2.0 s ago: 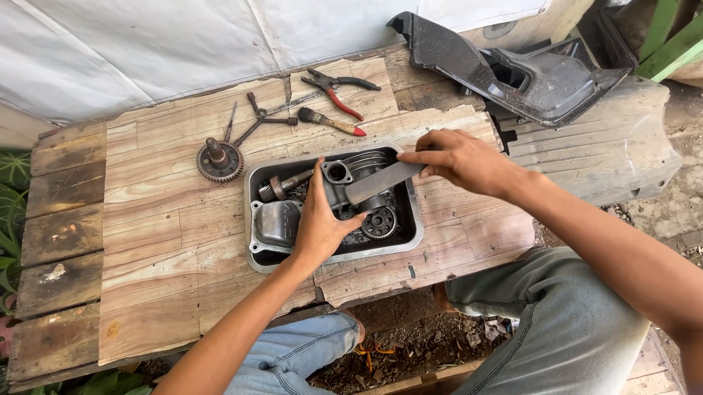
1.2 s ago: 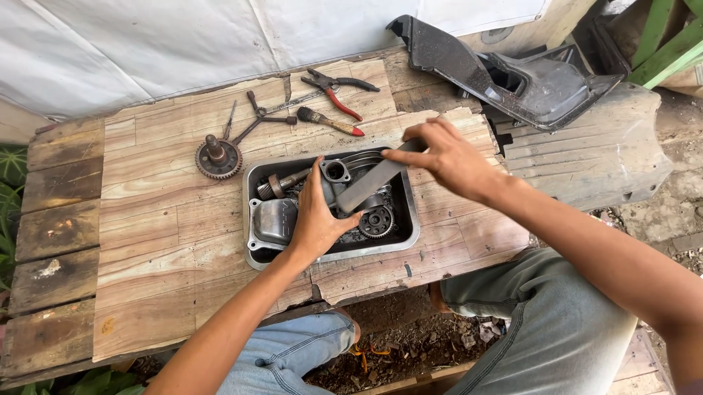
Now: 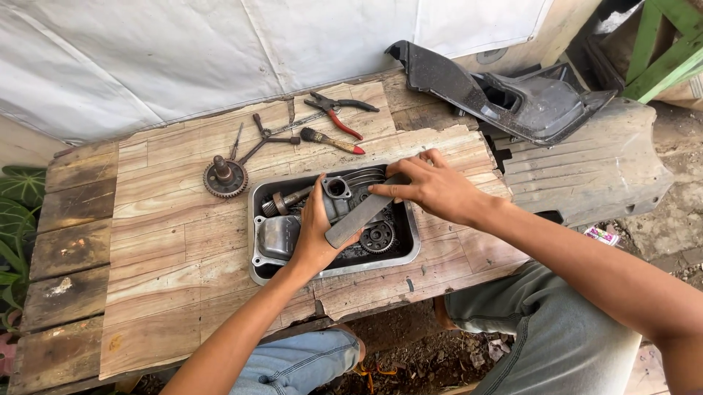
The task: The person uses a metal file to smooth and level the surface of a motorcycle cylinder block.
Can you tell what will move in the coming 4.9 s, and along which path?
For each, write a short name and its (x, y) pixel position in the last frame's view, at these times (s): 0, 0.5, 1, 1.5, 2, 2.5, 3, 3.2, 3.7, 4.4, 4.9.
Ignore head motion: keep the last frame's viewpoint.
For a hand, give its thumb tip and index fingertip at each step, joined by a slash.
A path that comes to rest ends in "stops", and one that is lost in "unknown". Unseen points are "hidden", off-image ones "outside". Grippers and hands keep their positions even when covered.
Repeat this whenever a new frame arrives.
long flat dark grey file: (366, 210) (363, 202) (366, 199) (365, 201) (370, 196) (378, 190) (384, 185) (388, 169) (376, 191) (378, 194) (374, 184)
right hand: (411, 187)/(370, 190) (406, 192)/(371, 186) (406, 196)/(375, 182) (403, 206)/(377, 185) (397, 204)/(375, 179) (406, 197)/(385, 173) (411, 191)/(392, 169) (408, 189)/(396, 166) (398, 204)/(383, 179) (402, 207)/(384, 184) (397, 198)/(386, 173)

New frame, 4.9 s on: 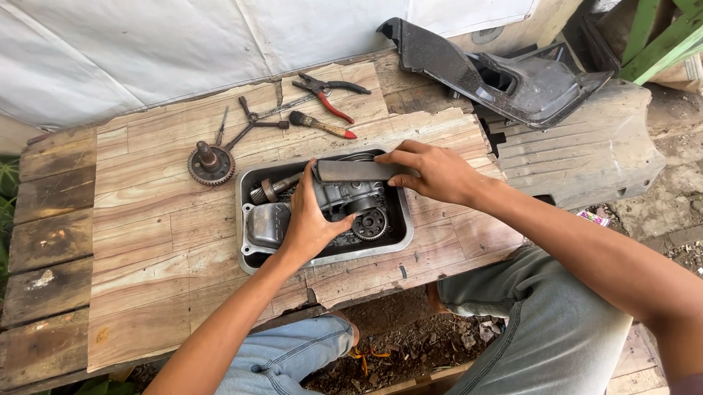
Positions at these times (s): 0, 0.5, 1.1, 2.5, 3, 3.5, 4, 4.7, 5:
long flat dark grey file: (367, 171) (373, 184) (370, 178) (349, 179) (352, 175) (350, 178) (352, 175) (348, 186) (352, 174)
right hand: (391, 185)/(380, 160) (399, 192)/(376, 172) (397, 190)/(376, 167) (375, 203)/(366, 170) (379, 196)/(369, 164) (379, 201)/(366, 171) (374, 200)/(369, 170) (373, 210)/(365, 181) (375, 198)/(370, 169)

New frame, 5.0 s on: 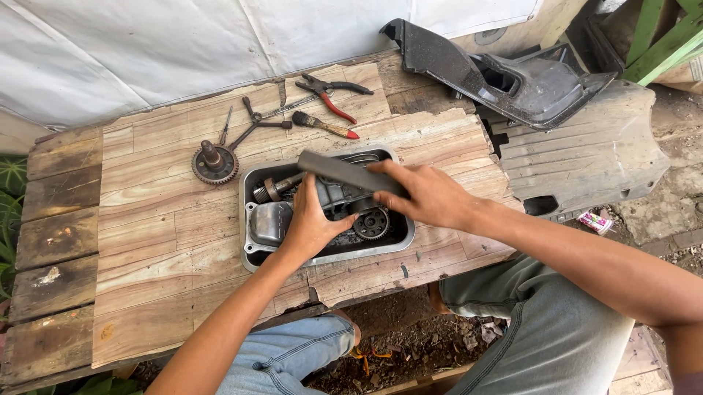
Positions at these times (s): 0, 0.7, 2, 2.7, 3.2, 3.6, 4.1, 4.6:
long flat dark grey file: (353, 174) (351, 177) (352, 176) (335, 175) (336, 166) (336, 181) (343, 173) (348, 169)
right hand: (375, 198)/(370, 169) (372, 206)/(369, 178) (374, 203)/(369, 169) (357, 196)/(355, 174) (357, 191)/(357, 167) (364, 206)/(355, 179) (368, 195)/(363, 173) (373, 191)/(366, 168)

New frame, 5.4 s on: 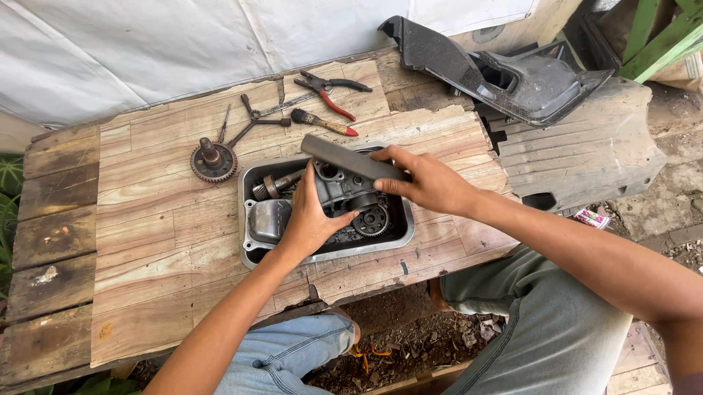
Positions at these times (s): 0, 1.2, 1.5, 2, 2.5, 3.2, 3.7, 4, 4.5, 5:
long flat dark grey file: (356, 161) (358, 155) (355, 158) (355, 159) (354, 163) (349, 174) (349, 166) (349, 163) stops
right hand: (375, 187)/(371, 158) (377, 179)/(374, 151) (376, 183)/(373, 154) (376, 182)/(372, 155) (376, 187)/(371, 160) (372, 198)/(366, 174) (370, 191)/(365, 163) (370, 189)/(365, 160) (375, 187)/(372, 163) (372, 185)/(371, 160)

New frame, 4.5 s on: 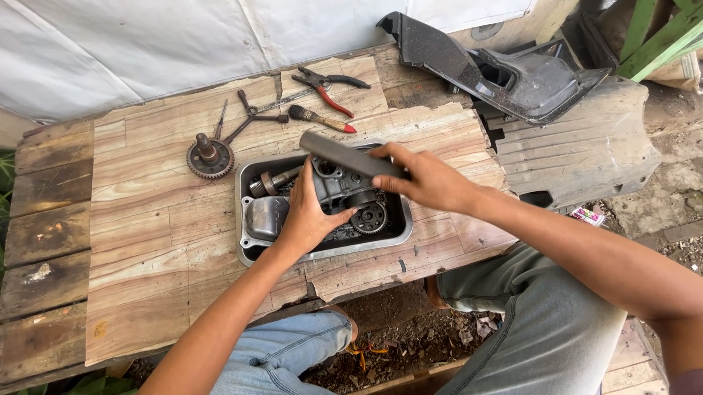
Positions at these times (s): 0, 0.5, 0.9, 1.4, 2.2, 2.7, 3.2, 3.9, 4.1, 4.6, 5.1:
long flat dark grey file: (354, 159) (353, 156) (340, 175) (335, 178) (341, 171) (341, 173) (340, 169) (342, 158) (342, 158) (337, 176) (340, 175)
right hand: (375, 184)/(371, 160) (372, 182)/(370, 157) (362, 198)/(359, 175) (360, 204)/(356, 179) (364, 195)/(361, 176) (363, 197)/(361, 173) (364, 194)/(360, 167) (366, 182)/(361, 159) (366, 182)/(360, 160) (364, 198)/(355, 177) (366, 197)/(359, 171)

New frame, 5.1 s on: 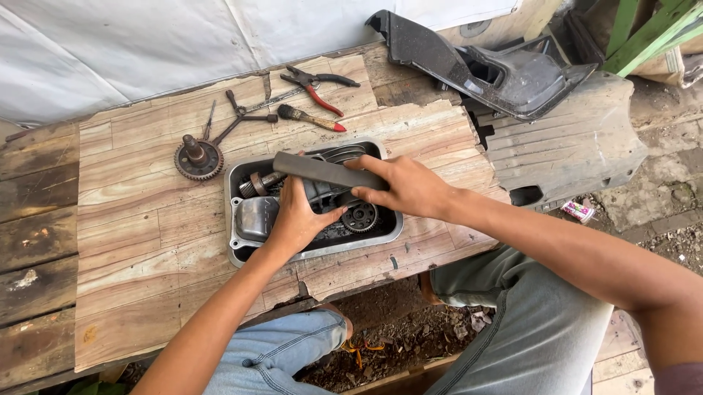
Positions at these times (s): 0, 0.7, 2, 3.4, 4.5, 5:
long flat dark grey file: (331, 172) (332, 156) (327, 175) (327, 179) (329, 175) (339, 149)
right hand: (357, 194)/(350, 168) (357, 179)/(354, 150) (355, 197)/(345, 170) (351, 200)/(344, 171) (357, 196)/(355, 173) (370, 157)/(354, 131)

